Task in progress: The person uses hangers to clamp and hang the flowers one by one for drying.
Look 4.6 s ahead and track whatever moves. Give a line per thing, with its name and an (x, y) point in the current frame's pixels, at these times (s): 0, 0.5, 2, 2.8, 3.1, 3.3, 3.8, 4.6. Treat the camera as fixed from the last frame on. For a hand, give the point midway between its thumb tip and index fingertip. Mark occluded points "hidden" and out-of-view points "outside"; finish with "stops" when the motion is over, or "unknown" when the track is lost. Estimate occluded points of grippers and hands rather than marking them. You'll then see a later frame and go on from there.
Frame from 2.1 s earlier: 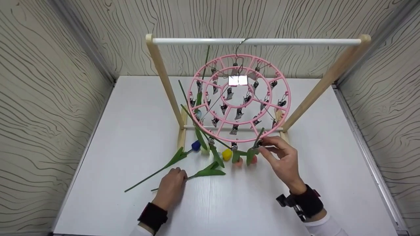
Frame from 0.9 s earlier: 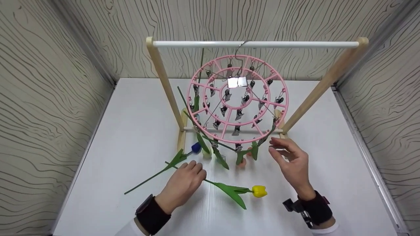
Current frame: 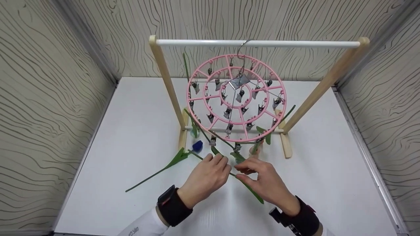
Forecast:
yellow tulip: (238, 176) (241, 177) (234, 172) (206, 165) (203, 163) (203, 163) (203, 165) (205, 166)
left hand: (228, 173) (233, 174) (234, 165) (208, 156) (206, 155) (206, 156) (206, 156) (209, 158)
right hand: (239, 178) (238, 181) (237, 176) (224, 164) (224, 162) (235, 162) (281, 141) (280, 109)

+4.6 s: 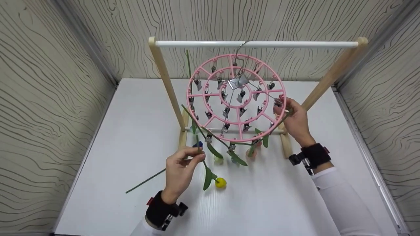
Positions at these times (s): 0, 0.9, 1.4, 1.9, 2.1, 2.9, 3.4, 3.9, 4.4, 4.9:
yellow tulip: (206, 167) (208, 167) (210, 168) (210, 169) (211, 168) (214, 169) (220, 169) (228, 168) (236, 165) (240, 164)
left hand: (209, 159) (212, 161) (214, 162) (214, 162) (215, 163) (218, 162) (224, 162) (233, 162) (243, 160) (246, 159)
right hand: (280, 110) (286, 120) (286, 126) (282, 136) (281, 141) (271, 155) (263, 161) (256, 162) (251, 162) (251, 160)

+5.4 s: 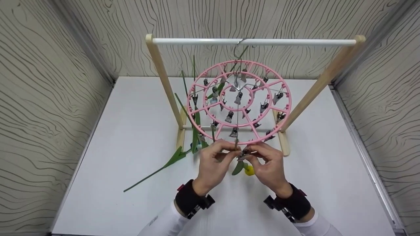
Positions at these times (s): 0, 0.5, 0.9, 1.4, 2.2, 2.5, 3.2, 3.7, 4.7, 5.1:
pink round clip hanger: (239, 101) (239, 100) (240, 99) (238, 98) (238, 97) (237, 96) (236, 96) (237, 96) (232, 96) (232, 96)
yellow tulip: (239, 161) (242, 160) (245, 158) (249, 153) (257, 149) (261, 145) (260, 140) (263, 138) (266, 119) (266, 119)
blue tulip: (167, 165) (167, 165) (167, 165) (167, 165) (166, 165) (166, 166) (167, 165) (170, 170) (194, 181) (211, 183)
left hand: (246, 156) (245, 155) (238, 156) (209, 157) (173, 171) (170, 173) (162, 178) (163, 179) (184, 187) (200, 188)
right hand: (248, 157) (249, 157) (252, 155) (258, 150) (269, 146) (271, 143) (272, 141) (277, 141) (269, 163) (247, 179)

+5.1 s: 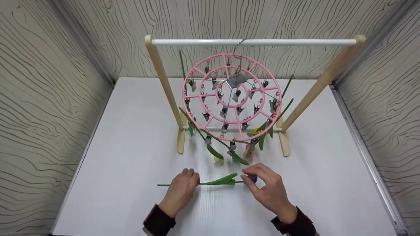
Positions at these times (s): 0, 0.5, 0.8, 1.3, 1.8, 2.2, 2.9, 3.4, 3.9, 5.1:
blue tulip: (211, 184) (226, 182) (233, 183) (237, 181) (245, 174) (242, 174) (233, 172) (228, 172) stops
left hand: (201, 189) (215, 187) (222, 187) (230, 184) (234, 182) (230, 167) (234, 171) stops
right hand: (247, 180) (235, 189) (233, 190) (238, 188) (245, 180) (240, 178) (236, 179) (260, 161) (289, 126) (277, 116)

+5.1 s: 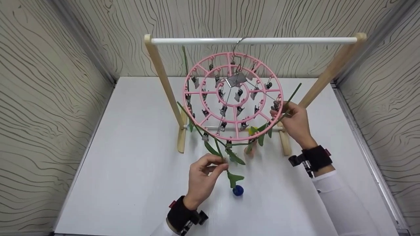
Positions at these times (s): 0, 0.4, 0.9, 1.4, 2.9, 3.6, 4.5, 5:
pink round clip hanger: (233, 96) (235, 96) (238, 96) (237, 97) (234, 97) (238, 94) (240, 100) (242, 99)
yellow tulip: (268, 124) (272, 130) (270, 139) (267, 147) (221, 161) stops
blue tulip: (228, 172) (227, 172) (226, 172) (226, 172) (226, 172) (227, 172) (232, 169) (234, 166)
left hand: (232, 170) (231, 170) (230, 171) (229, 170) (230, 171) (231, 169) (235, 166) (240, 164)
right hand: (277, 115) (281, 122) (278, 133) (273, 141) (281, 109) (287, 121) (285, 139) (275, 150)

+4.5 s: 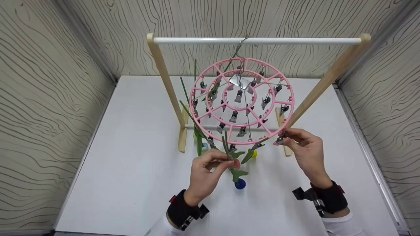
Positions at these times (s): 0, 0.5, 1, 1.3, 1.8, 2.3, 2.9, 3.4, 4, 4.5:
blue tulip: (233, 169) (235, 166) (238, 167) (239, 167) (242, 167) (242, 164) (244, 163) (245, 163) (256, 156) (262, 148)
left hand: (236, 166) (241, 164) (246, 165) (246, 167) (250, 168) (249, 163) (250, 161) (251, 160) (246, 166) (236, 170)
right hand: (286, 139) (276, 150) (267, 159) (262, 162) (259, 163) (256, 160) (255, 160) (255, 159) (266, 148) (274, 141)

